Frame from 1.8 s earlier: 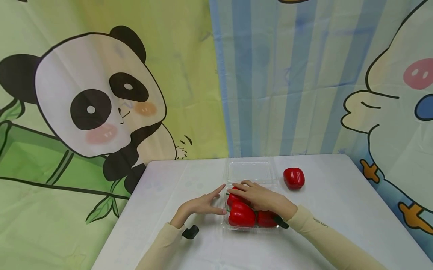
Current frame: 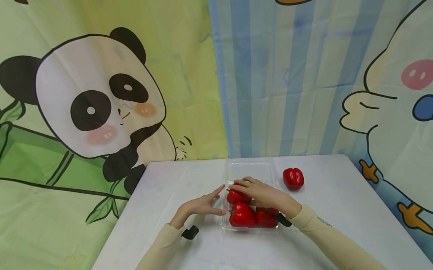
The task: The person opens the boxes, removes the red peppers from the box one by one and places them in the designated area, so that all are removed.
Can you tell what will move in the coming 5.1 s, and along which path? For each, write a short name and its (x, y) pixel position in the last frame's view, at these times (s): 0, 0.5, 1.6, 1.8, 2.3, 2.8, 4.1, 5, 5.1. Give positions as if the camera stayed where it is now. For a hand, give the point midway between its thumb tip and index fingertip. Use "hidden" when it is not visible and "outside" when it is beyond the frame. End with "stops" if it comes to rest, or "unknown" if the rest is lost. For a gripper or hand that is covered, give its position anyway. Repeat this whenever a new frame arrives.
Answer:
red bell pepper: (238, 197) (240, 195) (248, 192) (250, 191) (255, 189) (259, 187) (274, 186) (284, 188) (285, 188)
right hand: (238, 198) (241, 196) (248, 194) (250, 194) (255, 192) (261, 189) (276, 189) (286, 192) (287, 192)

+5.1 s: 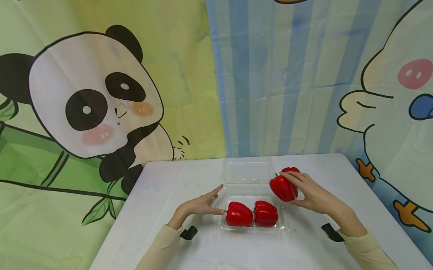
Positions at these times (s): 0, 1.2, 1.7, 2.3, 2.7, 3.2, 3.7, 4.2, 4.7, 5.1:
red bell pepper: (283, 187) (301, 191) (308, 193) (316, 193) (316, 189) (314, 184) (311, 181) stops
right hand: (285, 192) (302, 195) (309, 195) (315, 196) (316, 192) (313, 186) (311, 184) stops

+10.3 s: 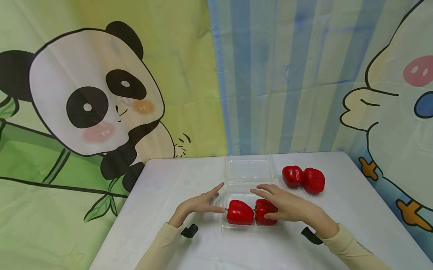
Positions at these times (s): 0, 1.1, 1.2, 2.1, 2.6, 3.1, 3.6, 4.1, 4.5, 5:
right hand: (257, 206) (244, 217) (243, 217) (239, 219) (239, 219) (240, 219) (240, 216) (241, 214) (241, 213) (243, 211)

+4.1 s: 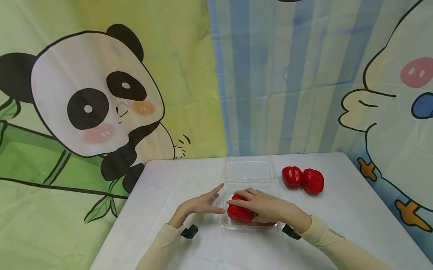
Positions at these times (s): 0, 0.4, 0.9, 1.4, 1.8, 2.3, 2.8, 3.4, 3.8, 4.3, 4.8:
red bell pepper: (241, 209) (242, 208) (243, 205) (244, 204) (247, 202) (250, 200) (254, 198) (261, 197) (267, 196) (276, 195) (283, 195)
right hand: (240, 215) (241, 213) (242, 212) (243, 210) (245, 207) (249, 205) (254, 204) (261, 203) (268, 201) (278, 200) (284, 200)

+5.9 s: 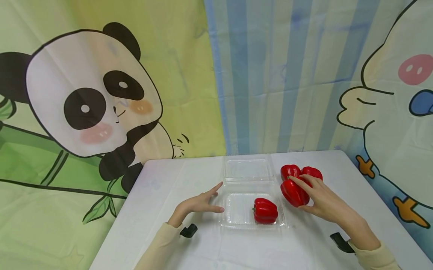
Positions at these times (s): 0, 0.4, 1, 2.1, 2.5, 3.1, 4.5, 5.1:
right hand: (296, 197) (296, 198) (294, 199) (293, 199) (291, 198) (290, 199) (280, 201) (270, 214)

